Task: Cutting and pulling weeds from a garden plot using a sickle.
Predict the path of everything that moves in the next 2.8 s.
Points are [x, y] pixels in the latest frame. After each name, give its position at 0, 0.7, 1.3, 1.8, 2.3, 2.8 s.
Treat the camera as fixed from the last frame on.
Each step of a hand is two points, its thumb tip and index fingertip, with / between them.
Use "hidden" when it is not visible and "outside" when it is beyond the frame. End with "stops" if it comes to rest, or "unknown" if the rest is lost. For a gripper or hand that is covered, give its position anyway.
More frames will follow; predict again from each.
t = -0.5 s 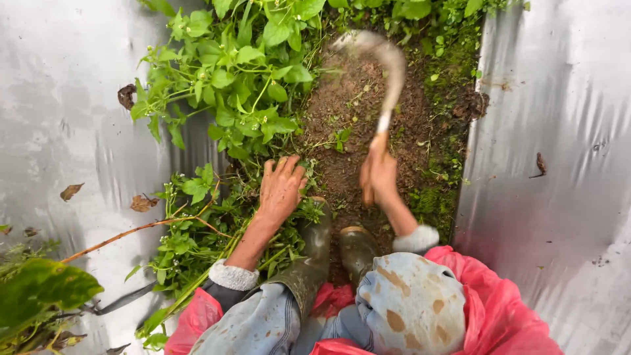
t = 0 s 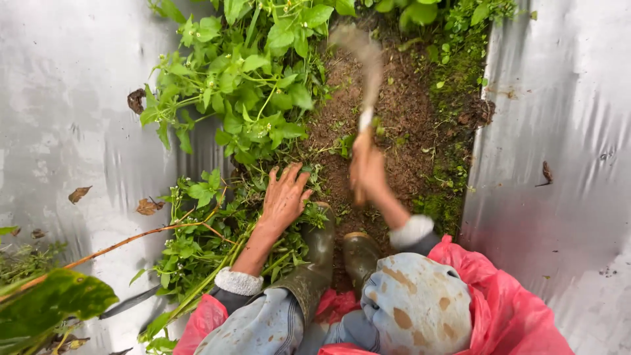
sickle with wooden handle: [366, 118] [359, 133] [347, 134] [389, 90] [338, 122] [349, 116]
leafy green weed clump: hidden hidden hidden [389, 8] [329, 93] [311, 72]
left hand: [308, 192]/[305, 174] [305, 193]/[303, 176] [304, 191]/[303, 176] [306, 187]/[305, 181] [313, 182]/[313, 168] [315, 180]/[317, 161]
right hand: [362, 143]/[354, 157] [363, 158]/[359, 172] [346, 158]/[343, 174] [371, 117]/[361, 134] [341, 141]/[338, 165] [343, 142]/[341, 158]

